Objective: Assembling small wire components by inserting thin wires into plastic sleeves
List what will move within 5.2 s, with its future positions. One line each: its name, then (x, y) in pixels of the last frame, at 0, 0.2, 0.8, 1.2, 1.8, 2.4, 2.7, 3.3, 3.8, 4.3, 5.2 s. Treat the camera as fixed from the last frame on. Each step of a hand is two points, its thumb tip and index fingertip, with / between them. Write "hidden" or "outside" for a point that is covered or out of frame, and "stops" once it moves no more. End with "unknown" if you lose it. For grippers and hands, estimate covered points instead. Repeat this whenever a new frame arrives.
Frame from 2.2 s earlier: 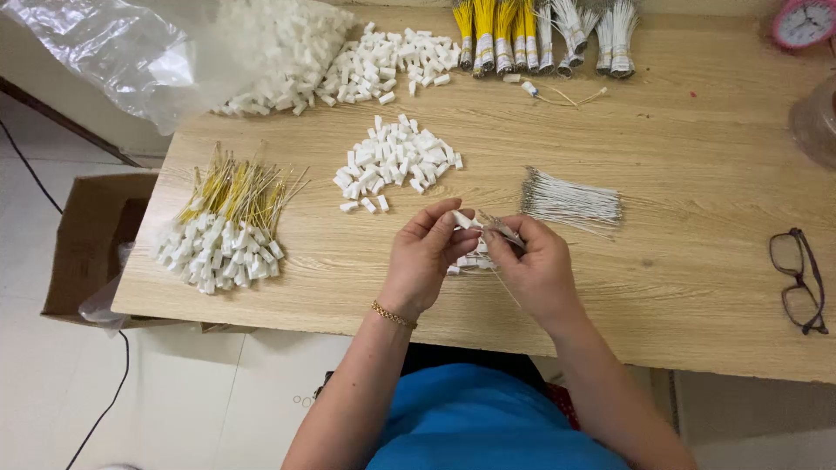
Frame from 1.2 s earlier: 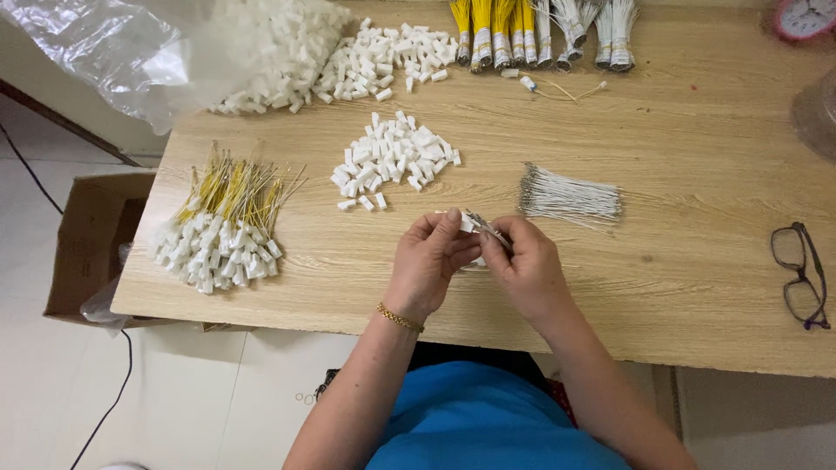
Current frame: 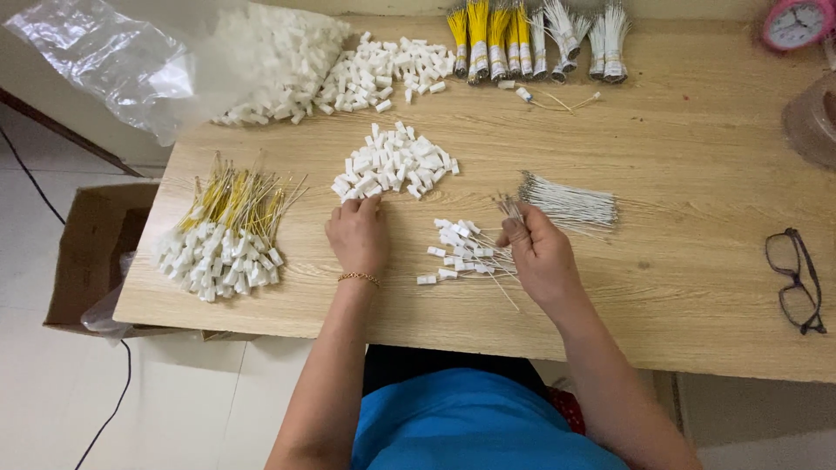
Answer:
small bunch of thin white wires: (513, 215) (515, 218) (505, 244) (518, 247) (515, 242) (502, 240) (506, 235) (487, 222) (512, 213) (495, 232) (497, 235)
white plastic sleeve: (423, 218) (436, 222) (476, 235) (485, 244) (472, 236) (466, 232) (472, 226) hidden hidden hidden hidden
white plastic sleeve: (365, 212) (365, 212) (365, 212) (365, 212) (365, 212) (365, 212) (365, 212) (365, 212) (410, 218) (466, 225) (470, 233)
left hand: (379, 208)/(378, 201) (389, 216)/(392, 209) (476, 228)/(475, 223) (483, 238)/(484, 236) (462, 243)/(466, 227) (457, 235)/(460, 214) (461, 228)/(463, 214) (449, 219)/(445, 197) (368, 217)/(368, 215) (465, 227)/(467, 214) (466, 231)/(471, 231)
right hand: (510, 219)/(503, 211) (511, 221)/(506, 224) (500, 245)/(496, 243) (499, 248)/(502, 243) (499, 244)/(503, 242) (490, 244)/(496, 243) (497, 236)/(500, 234) (483, 228)/(490, 236) (508, 217)/(501, 218) (494, 234)/(489, 242) (488, 234)/(483, 240)

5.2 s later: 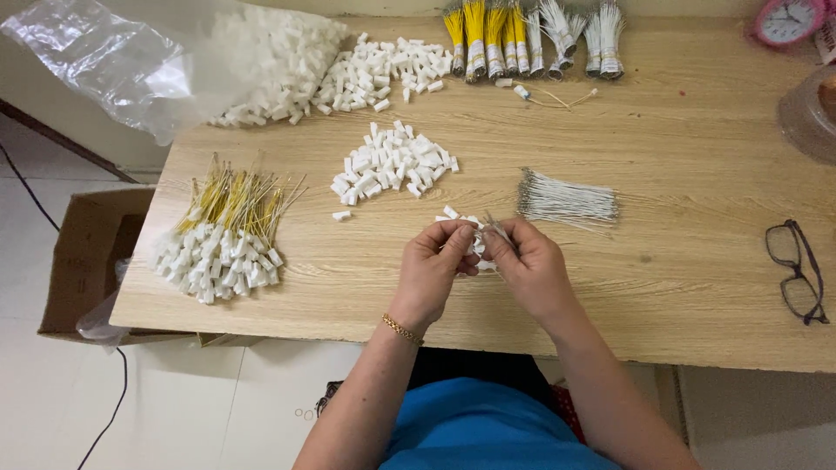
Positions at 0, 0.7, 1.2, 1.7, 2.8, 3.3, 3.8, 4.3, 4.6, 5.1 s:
small bunch of thin white wires: (500, 232) (505, 236) (500, 238) (498, 235) (493, 222) (519, 214) (515, 238) (510, 237) (507, 243) (506, 243)
white plastic sleeve: (342, 215) (342, 215) (342, 215) (342, 215) hidden hidden (474, 234) (471, 234) stops
left hand: (468, 229)/(473, 229) (471, 230)/(473, 228) (452, 215)/(458, 216) (456, 218)/(456, 221) (349, 218)/(339, 202) (387, 220)/(389, 211) (477, 238)/(474, 225) (460, 235)/(461, 228) stops
right hand: (490, 231)/(486, 238) (485, 237)/(487, 235) (482, 241)/(489, 241) (482, 238)/(488, 237) (493, 219)/(489, 234) (508, 217)/(506, 200) (493, 242)/(494, 237) (493, 242)/(496, 244) (487, 250)/(495, 250) (488, 250)/(497, 252)

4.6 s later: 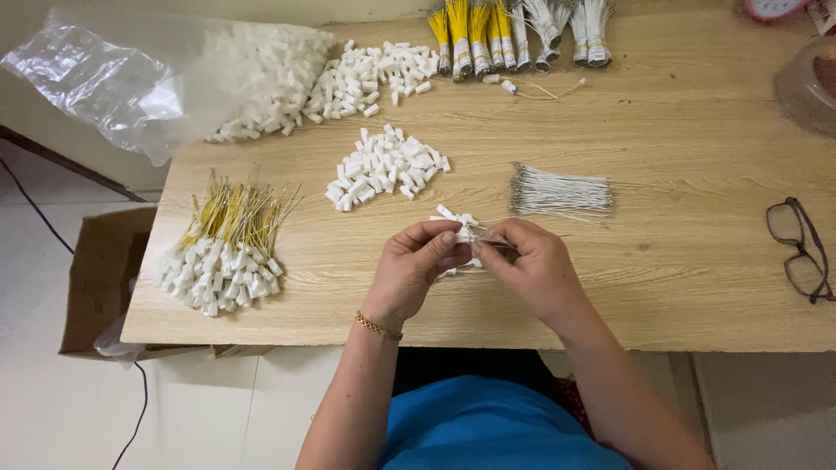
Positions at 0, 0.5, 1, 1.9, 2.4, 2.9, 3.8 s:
small bunch of thin white wires: (495, 239) (494, 239) (488, 242) (512, 203) (515, 208) (493, 228) (507, 224)
white plastic sleeve: (445, 163) (445, 163) (445, 163) (453, 185) (457, 197) (468, 225) (473, 228)
left hand: (451, 236)/(456, 228) (446, 235)/(454, 228) (449, 231)/(456, 224) (442, 167)/(447, 154) (468, 207)/(462, 186) (464, 219)/(466, 215) (466, 222)/(471, 216)
right hand: (476, 248)/(484, 247) (476, 247)/(486, 249) (480, 246)/(482, 245) (503, 203)/(493, 214) (496, 209)/(499, 209) (480, 227)/(478, 221) (484, 228)/(485, 225)

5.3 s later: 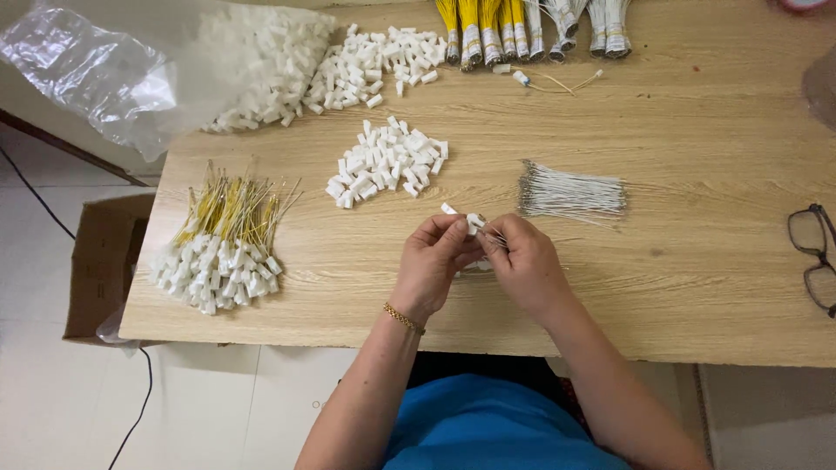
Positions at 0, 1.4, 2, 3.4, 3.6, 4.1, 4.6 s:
small bunch of thin white wires: (496, 239) (496, 236) (510, 243) (499, 233) (500, 233) (490, 227) (518, 206)
white plastic sleeve: (410, 189) (451, 223) (465, 232) (469, 227) (471, 225) hidden hidden
left hand: (462, 222)/(465, 221) (450, 228)/(450, 210) (456, 232)/(459, 218) (458, 227)/(457, 216) (462, 224)/(460, 215) (462, 210)/(460, 204) (430, 179)/(414, 175)
right hand: (481, 236)/(484, 239) (488, 231)/(482, 229) (490, 240)/(489, 242) (491, 229)/(491, 244) (489, 224)/(487, 238) (487, 220)/(480, 228) (513, 210)/(511, 213)

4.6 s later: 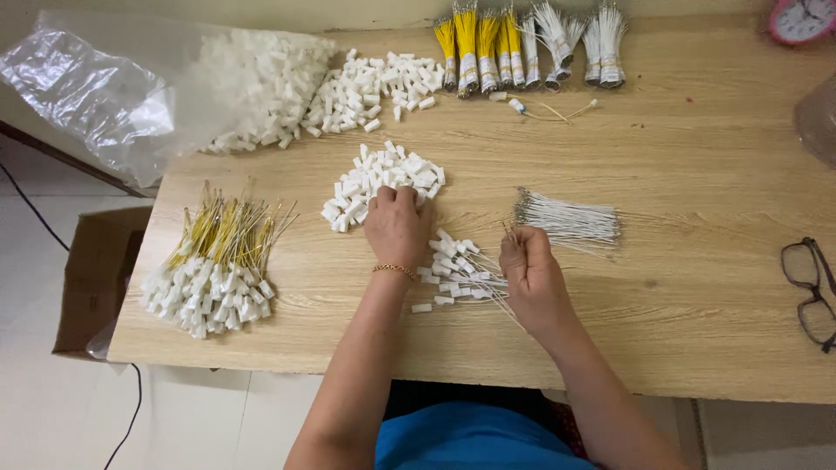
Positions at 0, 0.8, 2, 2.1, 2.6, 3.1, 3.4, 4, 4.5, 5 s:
small bunch of thin white wires: (513, 238) (492, 271) (498, 271) (501, 272) (504, 269) (503, 273) (500, 273) (494, 268) (489, 269) (493, 256)
left hand: (426, 205)/(411, 200) (457, 259)/(461, 249) (464, 256)/(465, 257) (463, 256)/(465, 259) (455, 255)/(460, 235) (458, 267)/(460, 248) (456, 267)/(461, 247) (457, 265)/(467, 248) (466, 261)/(475, 248) (463, 252)/(474, 242)
right hand: (508, 242)/(507, 244) (474, 265)/(471, 262) (488, 258)/(483, 271) (509, 250)/(499, 259) (488, 261)/(485, 262) (486, 266)/(487, 270) (481, 270)/(482, 273) (474, 268)/(475, 265) (478, 269)/(479, 269) (483, 250)/(485, 259)

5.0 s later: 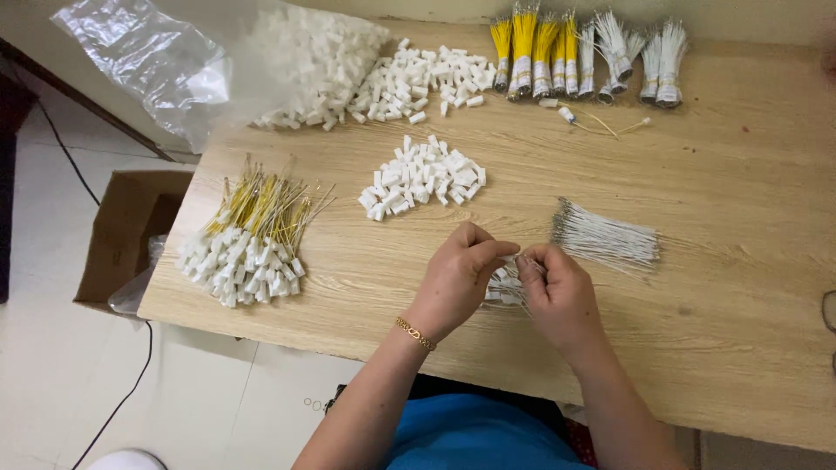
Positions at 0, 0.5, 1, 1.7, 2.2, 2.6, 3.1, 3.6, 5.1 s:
small bunch of thin white wires: (532, 265) (525, 266) (542, 247) (535, 264) (529, 268) (528, 269) (528, 264) (513, 258) (525, 273)
white plastic sleeve: hidden hidden hidden (488, 232) (488, 240) (494, 248) (499, 251) hidden hidden
white plastic sleeve: hidden hidden hidden (367, 238) (367, 238) (367, 238) (367, 238) (367, 238) (498, 253)
left hand: (501, 258)/(515, 249) (496, 264)/(506, 250) (397, 208)/(393, 200) (482, 229)/(483, 219) (479, 227)/(487, 223) (483, 233)/(484, 243) (488, 230)/(485, 242) (506, 235)/(473, 207) (488, 237)/(485, 243)
right hand: (522, 258)/(523, 267) (518, 257)/(519, 267) (532, 245)/(533, 233) (516, 255)/(516, 254) (514, 262)/(517, 263) (512, 263)/(514, 260) (518, 258)/(517, 259) (509, 258)/(507, 256) (510, 264)/(513, 263)

